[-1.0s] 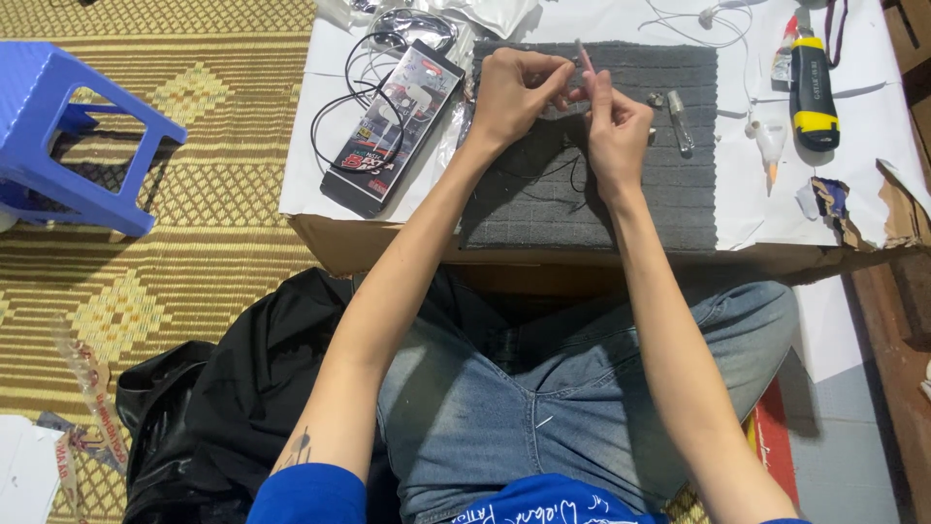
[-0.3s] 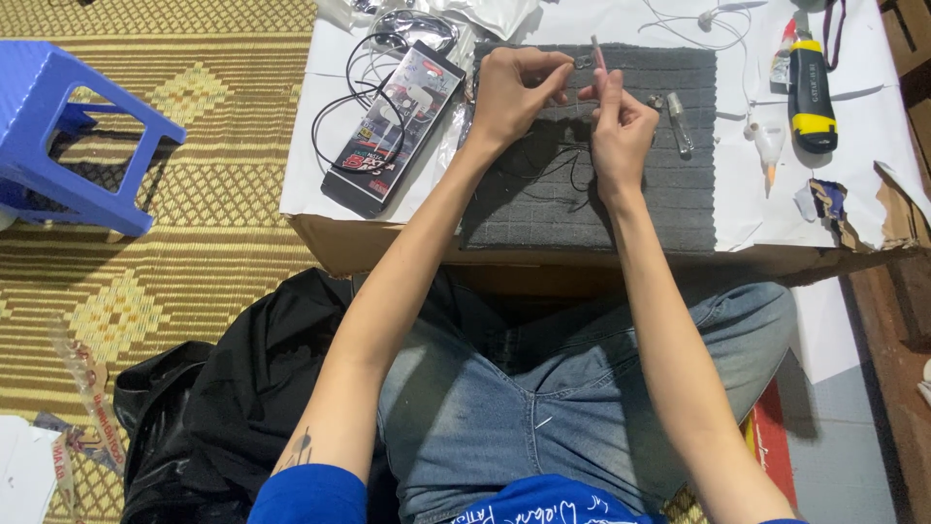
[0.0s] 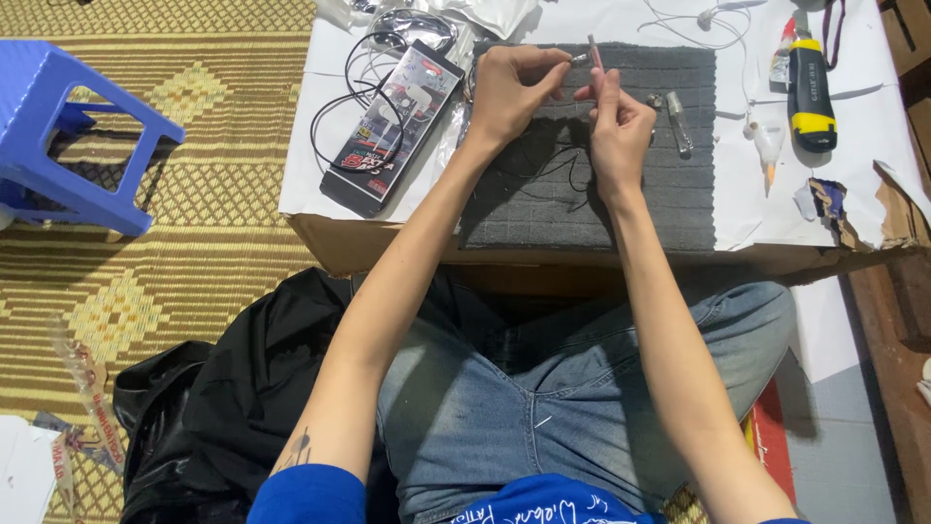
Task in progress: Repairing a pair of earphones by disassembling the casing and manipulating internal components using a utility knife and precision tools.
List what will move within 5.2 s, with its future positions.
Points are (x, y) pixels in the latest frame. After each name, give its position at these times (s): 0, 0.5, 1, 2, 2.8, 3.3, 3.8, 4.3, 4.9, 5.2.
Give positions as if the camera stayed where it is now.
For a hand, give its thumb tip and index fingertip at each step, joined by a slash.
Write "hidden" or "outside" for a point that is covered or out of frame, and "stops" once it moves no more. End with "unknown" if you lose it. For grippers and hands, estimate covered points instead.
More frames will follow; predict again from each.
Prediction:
black wired earphones with metallic earbud: (579, 58) (570, 59) (571, 58) (567, 58) (560, 48) (573, 45) (567, 47) stops
left hand: (571, 72)/(575, 57) (570, 69)/(578, 57) (571, 71)/(579, 64) (569, 61)/(575, 47) (560, 53)/(563, 43) stops
right hand: (607, 74)/(576, 78) (593, 78)/(564, 94) (595, 77)/(566, 91) (593, 78)/(566, 97) (603, 75)/(570, 87) (599, 76)/(571, 90) (592, 78)/(575, 83) stops

